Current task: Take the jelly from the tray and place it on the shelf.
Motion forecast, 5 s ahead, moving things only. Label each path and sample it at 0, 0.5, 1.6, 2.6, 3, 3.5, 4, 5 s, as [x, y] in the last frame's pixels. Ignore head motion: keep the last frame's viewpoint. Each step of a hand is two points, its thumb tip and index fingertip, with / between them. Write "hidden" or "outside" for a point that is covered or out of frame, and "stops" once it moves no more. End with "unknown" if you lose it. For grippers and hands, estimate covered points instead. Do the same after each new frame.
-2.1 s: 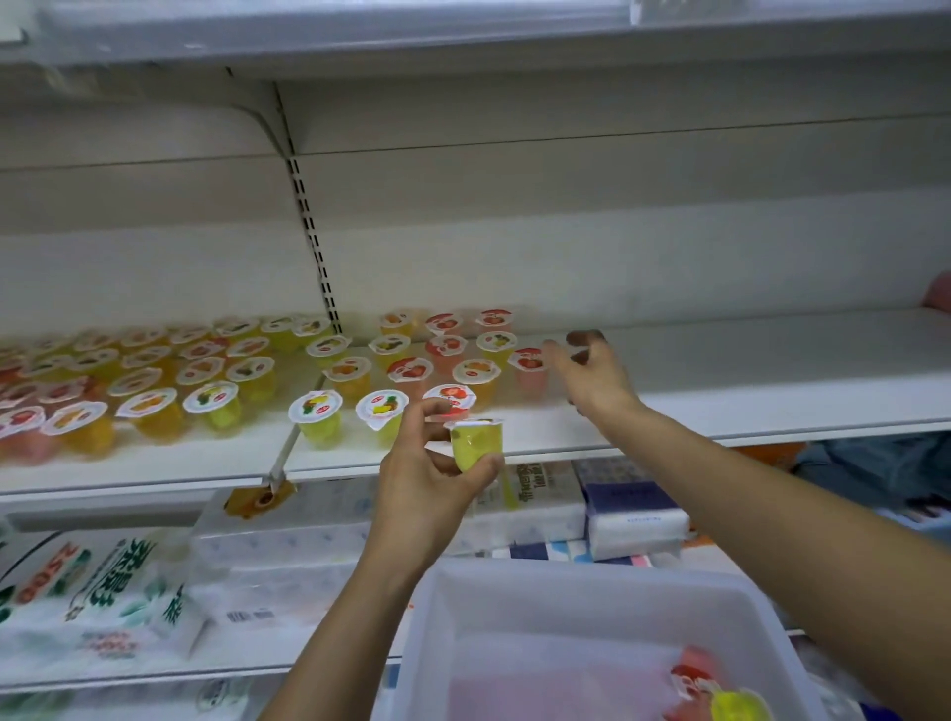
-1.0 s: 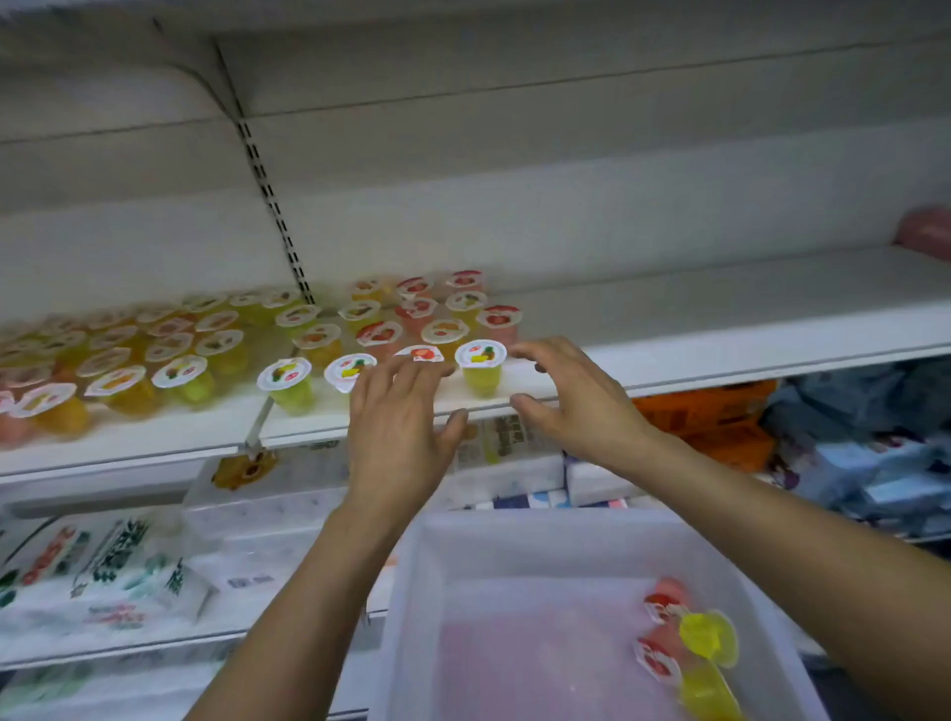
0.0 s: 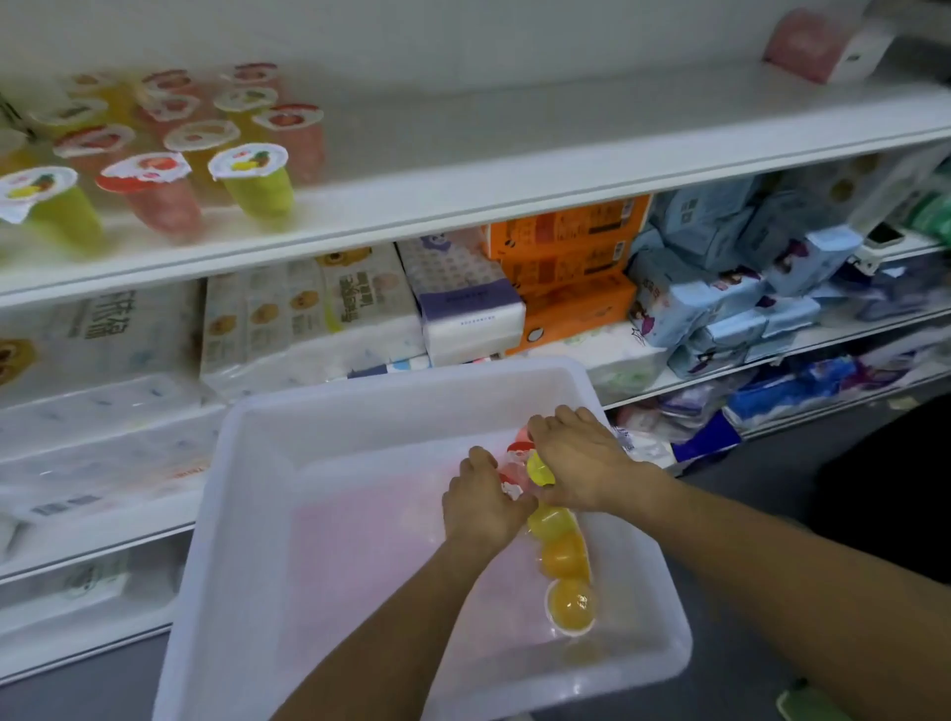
yellow pineapple jelly cup: [541, 468] [491, 308] [317, 63] stops
red strawberry jelly cup: [513, 477] [409, 341] outside [330, 85] stops
yellow pineapple jelly cup: [551, 522] [551, 522] [551, 522] [551, 522] [551, 522] [551, 522] [532, 504] [318, 299]
orange jelly cup: [563, 556] [563, 556] [563, 556] [563, 556] [563, 556] [563, 556] [557, 547] [412, 193]
left hand: [534, 489]/[494, 470] [418, 325]/[425, 312] outside [234, 81]/[231, 85] [248, 49]/[237, 7] [431, 346]/[412, 268] [538, 527]/[536, 466] [361, 320]/[339, 282]
right hand: [527, 478]/[536, 438] [477, 282]/[456, 305] [312, 102]/[331, 45] [308, 116]/[340, 78] [350, 108]/[353, 24] [505, 340]/[494, 281] [574, 527]/[570, 515] [410, 191]/[423, 175]

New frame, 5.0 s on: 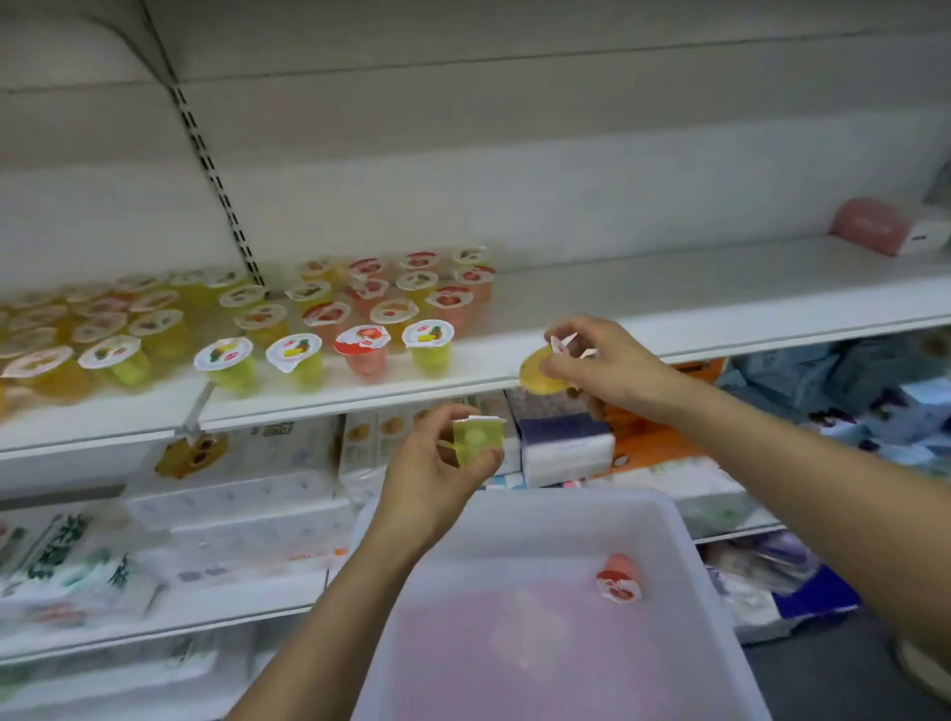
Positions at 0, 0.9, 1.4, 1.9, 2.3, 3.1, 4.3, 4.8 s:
yellow pineapple jelly cup: [477, 440] [439, 346] [477, 327] stops
orange jelly cup: [547, 369] [504, 299] stops
orange jelly cup: outside outside outside outside outside [627, 693] [553, 300] [555, 292]
red strawberry jelly cup: [618, 578] [618, 578] [618, 578] [618, 578] [618, 578] [615, 571] [503, 413] [519, 358]
left hand: [498, 453]/[485, 424] [472, 362]/[416, 300] [421, 344]/[425, 325] [473, 414]/[471, 375] [573, 596]/[573, 553] [616, 578]/[616, 548] [486, 400]/[490, 414] [499, 345]/[509, 359]
right hand: [539, 361]/[547, 347] [436, 358]/[432, 328] [474, 339]/[475, 313] [531, 404]/[523, 375] [634, 656]/[606, 615] [619, 692]/[616, 650] [540, 309]/[556, 291] [501, 384]/[501, 331]

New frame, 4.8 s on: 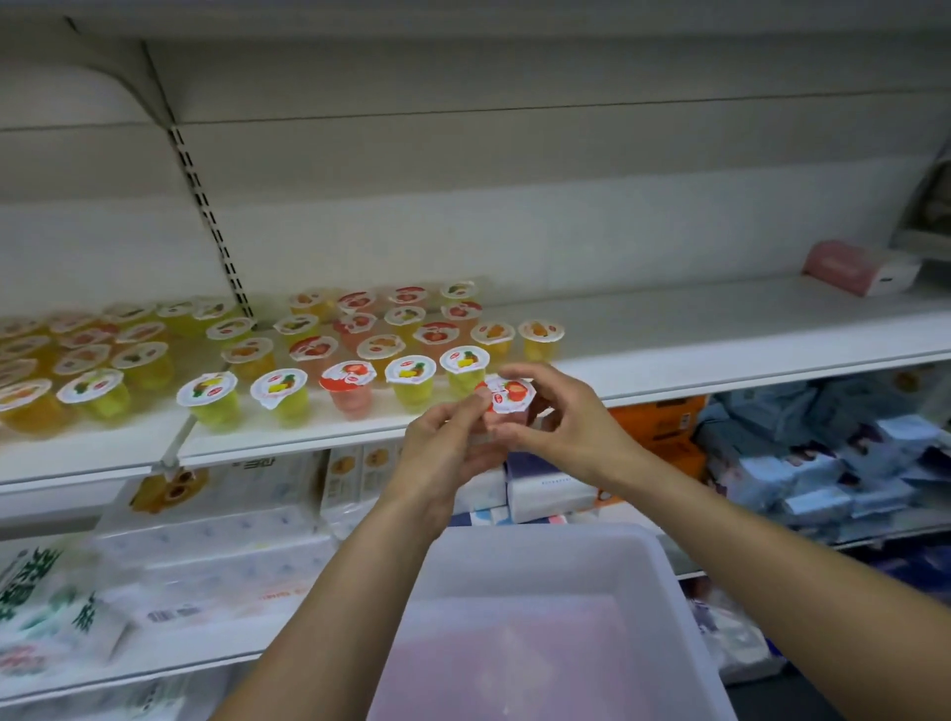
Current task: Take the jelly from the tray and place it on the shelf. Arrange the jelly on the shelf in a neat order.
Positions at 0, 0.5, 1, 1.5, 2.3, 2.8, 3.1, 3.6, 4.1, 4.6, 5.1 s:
red strawberry jelly cup: [508, 401] [531, 366] [533, 370] [533, 370] hidden hidden hidden hidden hidden hidden hidden
left hand: [488, 389]/[498, 402] [472, 463]/[451, 427] [375, 569]/[322, 493] outside outside outside outside outside outside outside outside
right hand: [490, 429]/[491, 375] [515, 379]/[530, 332] [519, 436]/[527, 380] [170, 627]/[195, 532] outside outside outside outside outside outside outside

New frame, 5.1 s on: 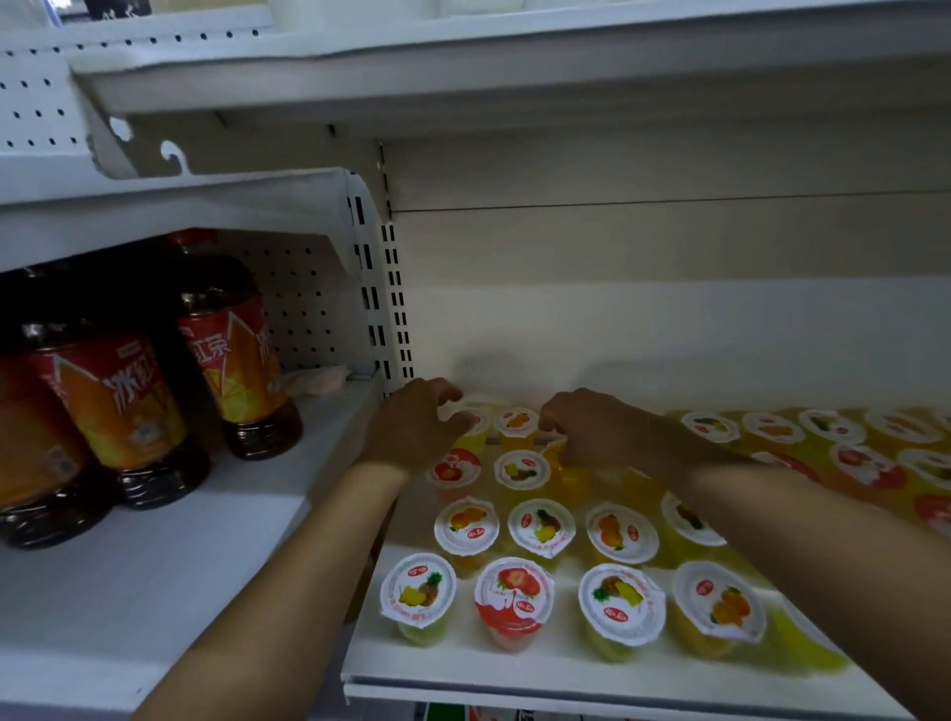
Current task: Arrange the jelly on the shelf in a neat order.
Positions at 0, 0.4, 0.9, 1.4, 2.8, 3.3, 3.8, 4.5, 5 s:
orange jelly cup: [569, 473] [587, 478] [595, 478] hidden hidden hidden hidden hidden [592, 475]
yellow pineapple jelly cup: [541, 531] [541, 531] [541, 531] [541, 531] [521, 506] stops
yellow pineapple jelly cup: [419, 598] [419, 598] [419, 598] [419, 598] [419, 598] [419, 598] [422, 590] [454, 567] [454, 567]
red strawberry jelly cup: [514, 602] [514, 602] [514, 602] [514, 602] [514, 602] [514, 602] [517, 589] [524, 570] [524, 570]
left hand: [475, 410]/[461, 387] [467, 434]/[454, 405] [472, 459]/[458, 434] [476, 472]/[459, 450] [474, 523]/[450, 472] [469, 500]/[451, 457] [448, 633]/[435, 575] [495, 584]/[471, 539] [518, 417]/[523, 414]
right hand: [562, 458]/[543, 431] [588, 480]/[589, 454] [562, 461]/[584, 469] [508, 466]/[514, 454] [516, 525]/[513, 494] [504, 510]/[505, 481] [500, 619]/[506, 559] [502, 573]/[522, 522] [603, 435]/[593, 405]

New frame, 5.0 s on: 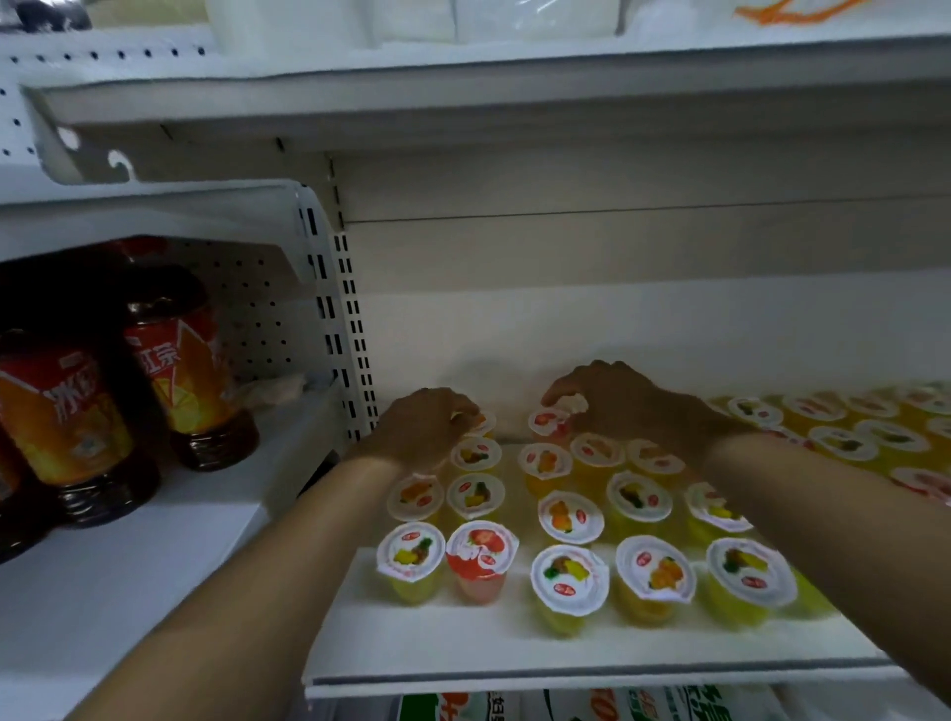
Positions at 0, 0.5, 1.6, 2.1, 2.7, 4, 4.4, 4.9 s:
orange jelly cup: [545, 465] [545, 465] [529, 446] stops
red strawberry jelly cup: [550, 424] [529, 413] [519, 412] stops
orange jelly cup: [571, 522] [571, 522] [571, 522] [571, 522] [548, 490] [538, 485] stops
yellow pineapple jelly cup: [569, 589] [569, 589] [569, 589] [569, 589] [569, 589] [552, 536] [549, 547] [549, 547]
left hand: [473, 411]/[478, 409] [474, 421]/[480, 414] [501, 448]/[470, 412] [499, 447]/[469, 425] [497, 487]/[470, 453] [519, 563]/[485, 487] [527, 408]/[511, 396] [532, 408]/[505, 389]
right hand: [553, 424]/[543, 398] [525, 428]/[513, 404] [519, 464]/[511, 429] [534, 483]/[518, 455] [541, 505]/[529, 469] [530, 554]/[539, 512] [585, 412]/[590, 398] [583, 422]/[587, 395]

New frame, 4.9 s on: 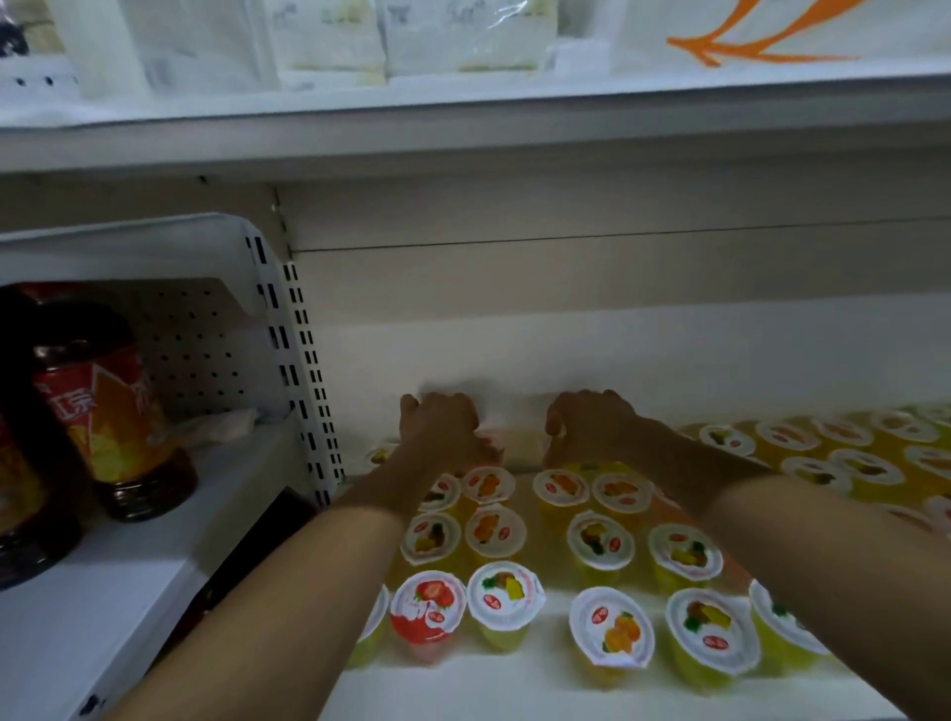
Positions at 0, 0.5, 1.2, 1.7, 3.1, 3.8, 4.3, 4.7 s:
yellow pineapple jelly cup: [559, 443] [535, 439] [534, 449] [534, 449] [534, 449] [534, 449] hidden hidden
orange jelly cup: [562, 491] [562, 491] [544, 482] stops
orange jelly cup: [611, 636] [611, 636] [611, 636] [611, 636] [597, 611] [575, 606] stops
yellow pineapple jelly cup: [620, 450] [620, 450] [620, 450] [620, 450] [620, 450] [620, 450] [606, 439] [575, 438]
left hand: [496, 444]/[470, 422] [499, 444]/[481, 427] [513, 479]/[479, 448] [512, 456]/[483, 429] [529, 634]/[522, 557] [553, 462]/[536, 433] [560, 454]/[527, 420] [560, 443]/[535, 420]
right hand: [547, 459]/[553, 429] [520, 459]/[528, 440] [531, 498]/[530, 466] [527, 489]/[533, 459] [580, 647]/[561, 574] [598, 469]/[604, 454] [601, 462]/[593, 426] [567, 464]/[576, 431]

